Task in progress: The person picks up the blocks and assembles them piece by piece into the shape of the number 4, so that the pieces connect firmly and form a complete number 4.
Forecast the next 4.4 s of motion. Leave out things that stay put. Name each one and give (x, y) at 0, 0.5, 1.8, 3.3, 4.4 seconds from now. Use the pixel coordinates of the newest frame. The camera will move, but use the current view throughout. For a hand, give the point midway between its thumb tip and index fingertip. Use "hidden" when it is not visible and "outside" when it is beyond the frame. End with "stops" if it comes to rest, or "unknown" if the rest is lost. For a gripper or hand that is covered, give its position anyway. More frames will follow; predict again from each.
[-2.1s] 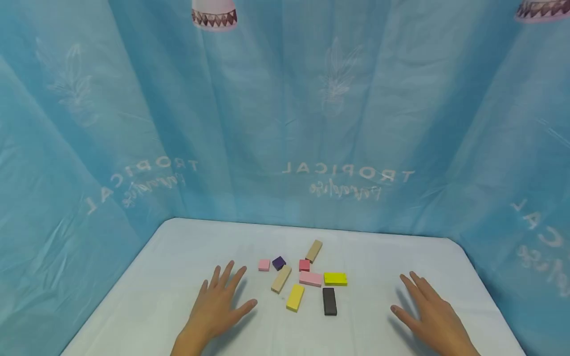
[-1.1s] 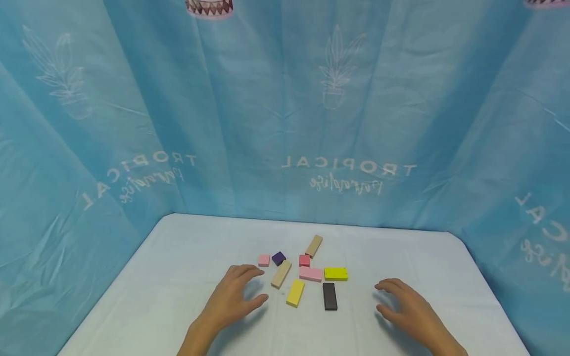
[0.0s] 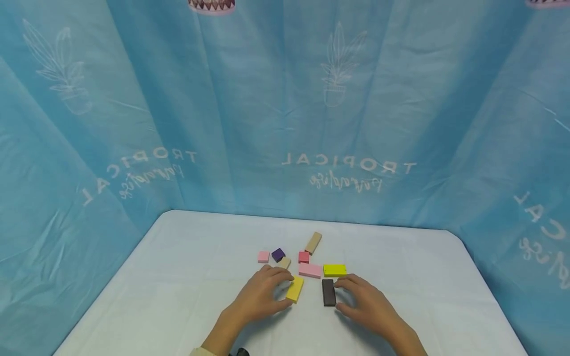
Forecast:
pale yellow rectangular block: (295, 289) (295, 290) (296, 290) (303, 307) (306, 324)
left hand: (288, 291) (291, 290) (292, 289) (300, 307) (303, 324)

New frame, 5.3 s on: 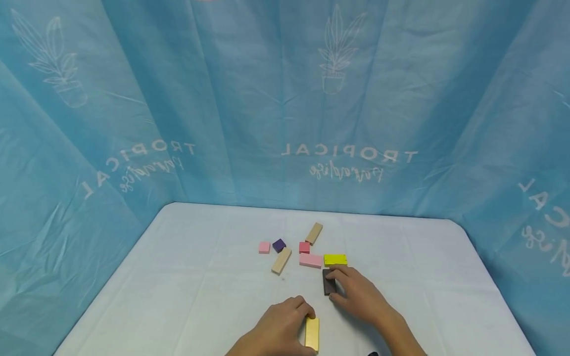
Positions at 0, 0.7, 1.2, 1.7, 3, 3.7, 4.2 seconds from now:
left hand: (309, 334) (311, 338) (311, 338) (311, 338) (293, 291) (275, 266) (264, 253)

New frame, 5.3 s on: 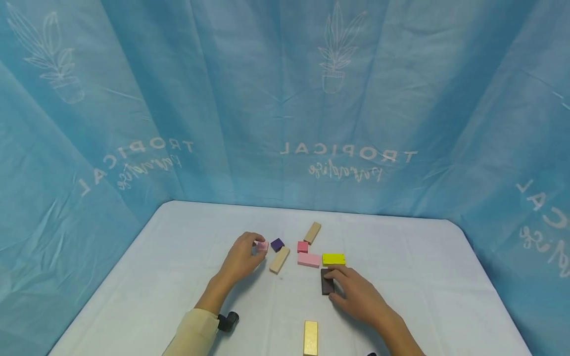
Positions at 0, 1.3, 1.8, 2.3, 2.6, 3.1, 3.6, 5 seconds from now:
dark brown rectangular block: (328, 282) (327, 282) (327, 282) (325, 285) (323, 288) (316, 296) (313, 302) (311, 306)

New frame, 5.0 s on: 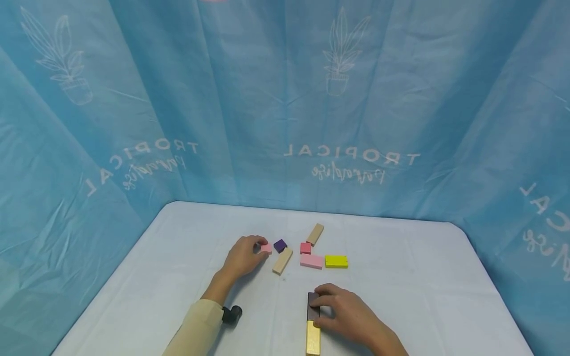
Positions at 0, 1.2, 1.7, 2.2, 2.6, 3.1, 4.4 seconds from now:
right hand: (304, 314) (303, 316) (300, 326) (300, 338) stops

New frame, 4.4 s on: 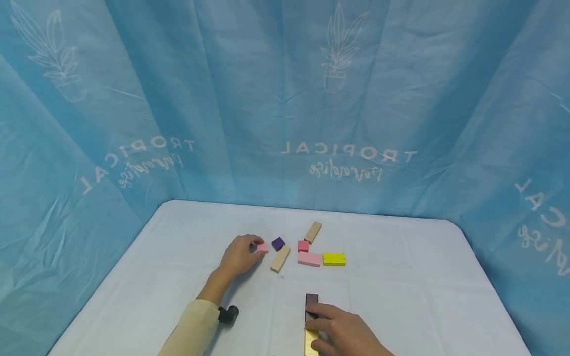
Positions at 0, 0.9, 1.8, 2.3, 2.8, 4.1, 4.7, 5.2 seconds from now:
small light pink square block: (263, 247) (271, 246) (291, 254) (303, 269) (307, 275) (312, 287) stops
left hand: (258, 247) (266, 246) (286, 254) (298, 269) (303, 275) (307, 287) stops

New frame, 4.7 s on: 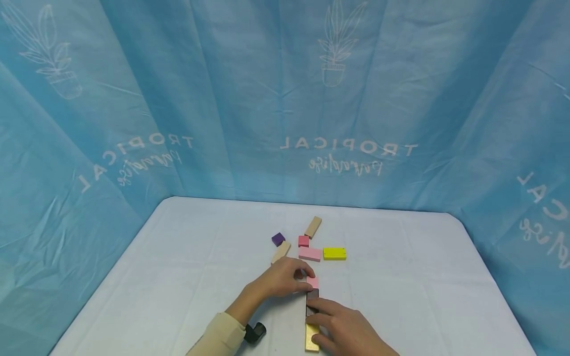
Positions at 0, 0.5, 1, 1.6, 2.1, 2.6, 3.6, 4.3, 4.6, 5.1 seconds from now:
left hand: (308, 283) (307, 283) (307, 278) (302, 264) (300, 256) stops

